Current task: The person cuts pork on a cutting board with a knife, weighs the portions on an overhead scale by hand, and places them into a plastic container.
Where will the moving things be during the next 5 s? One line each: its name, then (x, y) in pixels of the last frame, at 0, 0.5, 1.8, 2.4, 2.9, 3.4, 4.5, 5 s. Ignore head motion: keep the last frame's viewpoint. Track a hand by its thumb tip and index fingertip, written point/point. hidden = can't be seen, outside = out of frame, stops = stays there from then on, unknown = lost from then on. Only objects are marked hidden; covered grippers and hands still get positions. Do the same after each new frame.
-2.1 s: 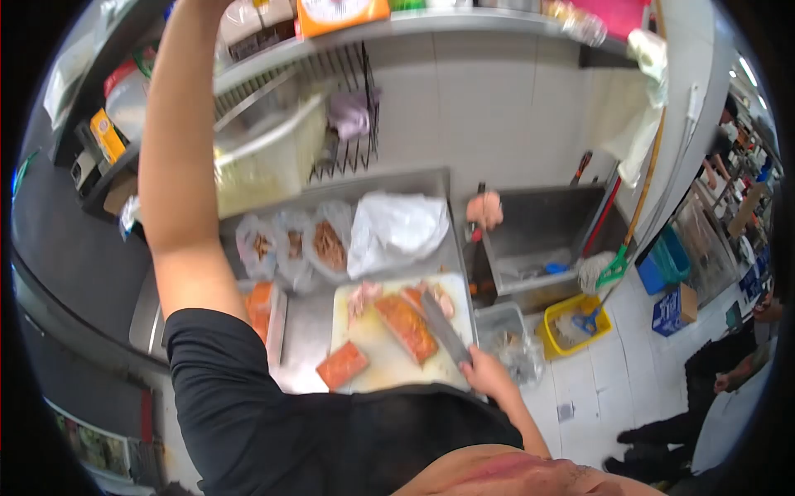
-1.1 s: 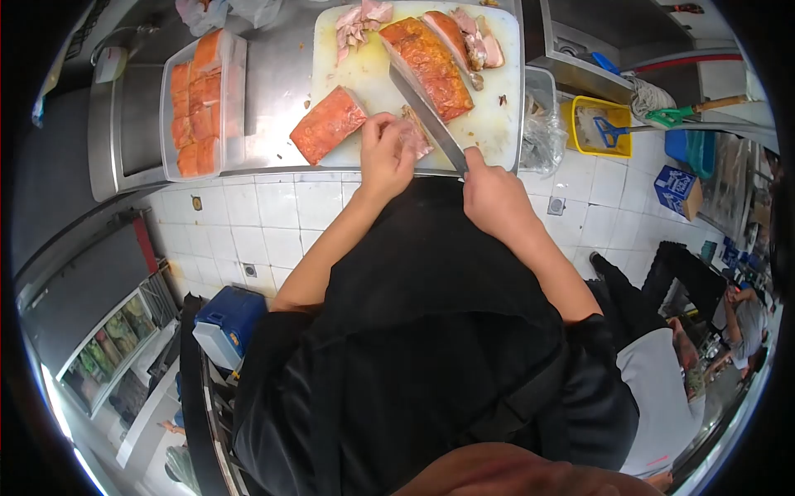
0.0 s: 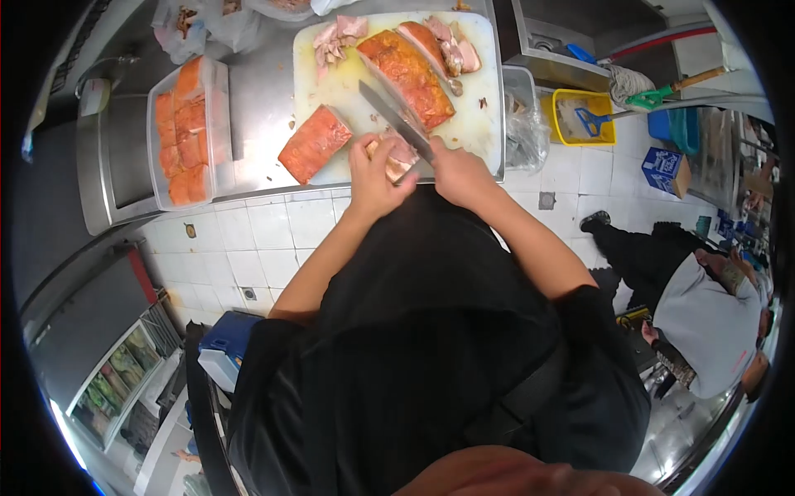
large kitchen knife: (397, 122) (428, 112) (406, 142) (407, 117) (476, 80) (533, 89) (544, 86) (540, 92)
left hand: (401, 168)/(396, 140) (393, 177)/(365, 150) (390, 159)/(389, 138) (398, 172)/(382, 143) unknown
right hand: (441, 166)/(437, 149) (465, 166)/(469, 154) (457, 193)/(450, 173) (449, 163)/(447, 145) (502, 137)/(506, 118) (536, 154)/(545, 140) (544, 143)/(554, 134) unknown

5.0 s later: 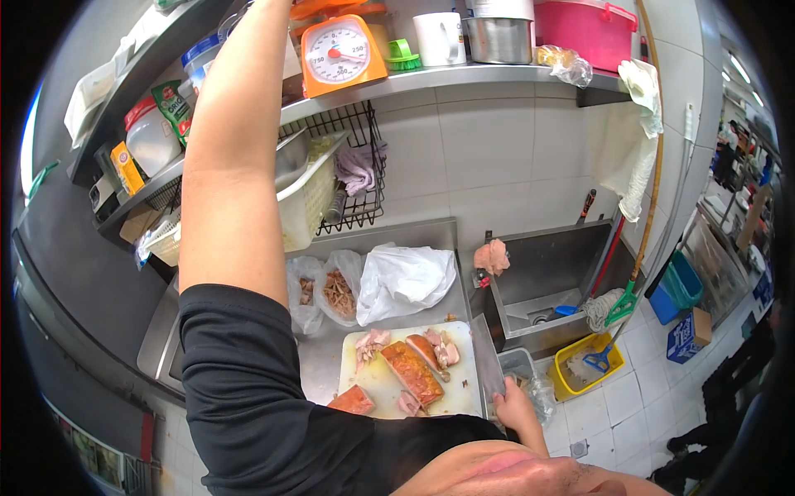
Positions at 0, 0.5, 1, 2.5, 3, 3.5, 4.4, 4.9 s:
large kitchen knife: (486, 362) (483, 366) (415, 398) (393, 403) (400, 407) (399, 405) (413, 408) (439, 373)
small chunk of pork: hidden hidden (396, 430) (393, 415) (397, 414) (394, 414) (397, 419) (281, 188)

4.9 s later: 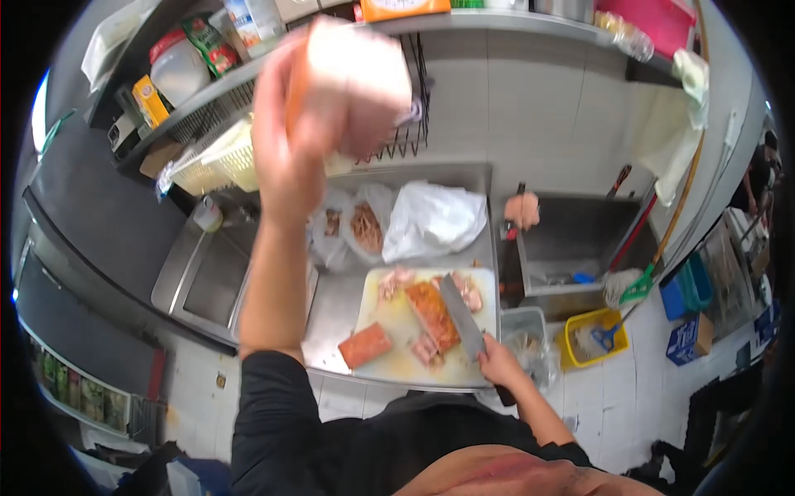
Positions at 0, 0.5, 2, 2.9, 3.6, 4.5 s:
large kitchen knife: (462, 319) (487, 307) (485, 304) (419, 347) stops
small chunk of pork: (350, 89) hidden hidden (407, 357) (408, 361) (402, 362)
left hand: (337, 115)/(308, 39) outside outside (410, 365)/(406, 350) (407, 363)/(407, 346) (412, 373)/(402, 352)
right hand: (479, 354)/(482, 338) (491, 346)/(496, 334) (491, 343)/(497, 332) (445, 380)/(446, 371) (438, 382)/(438, 373) (443, 380)/(441, 368)

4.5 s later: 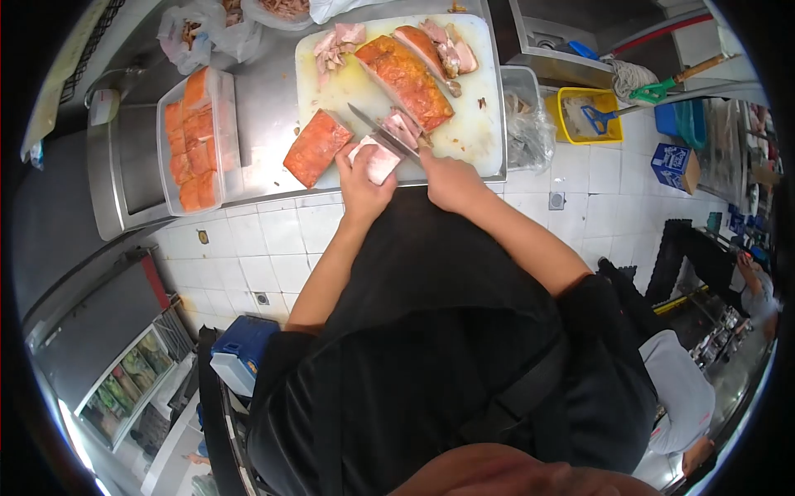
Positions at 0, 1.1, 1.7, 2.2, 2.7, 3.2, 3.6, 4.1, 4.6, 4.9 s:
large kitchen knife: (386, 134) (499, 48) (514, 50) (507, 54) (504, 56) (504, 59) (472, 60) (431, 64) (408, 58) (433, 59)
small chunk of pork: (375, 160) hidden hidden hidden hidden hidden hidden (118, 197) (165, 107) (185, 93)
right hand: (438, 177)/(430, 158) (511, 110)/(512, 97) (524, 107)/(522, 93) (519, 111)/(517, 97) (516, 115)/(514, 102) (515, 118)/(514, 107) unknown

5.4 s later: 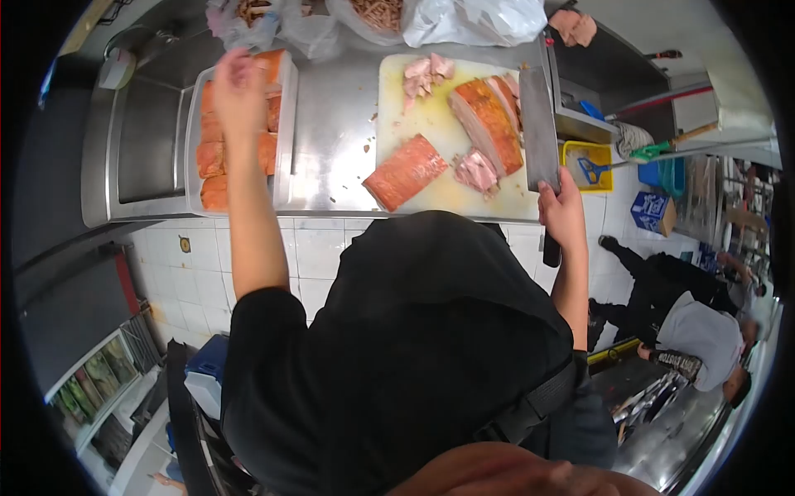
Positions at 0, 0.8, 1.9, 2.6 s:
large kitchen knife: (538, 130) (434, 165) (419, 166) (401, 149)
rectangular block of roast pork: (405, 171) (421, 166) (428, 155) (429, 151)
left hand: (271, 71)/(251, 53) (392, 176)/(388, 156) (405, 177)/(405, 157) (406, 177)/(406, 158)
right hand: (540, 183)/(542, 174) (479, 213)/(478, 200) (468, 225)/(467, 210) (444, 200)/(444, 190)

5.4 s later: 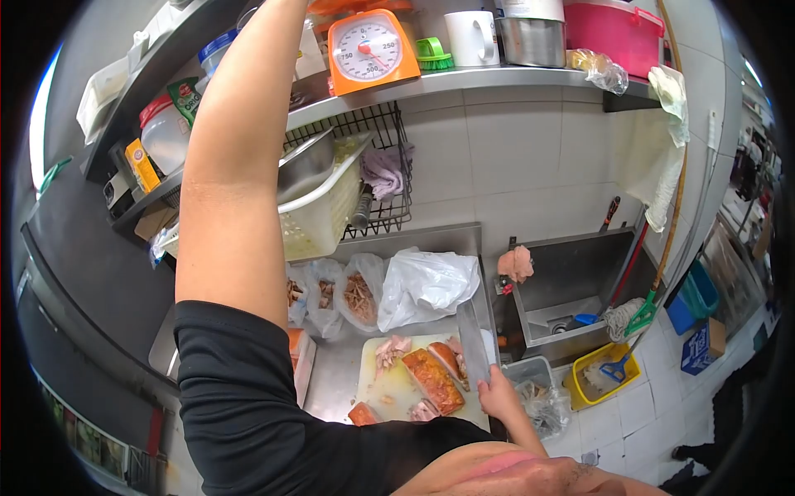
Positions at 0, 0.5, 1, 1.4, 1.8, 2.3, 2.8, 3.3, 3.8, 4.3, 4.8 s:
large kitchen knife: hidden hidden hidden (446, 382) (418, 407) (410, 413) (414, 416) (412, 405) (394, 400) (405, 404) (405, 412)

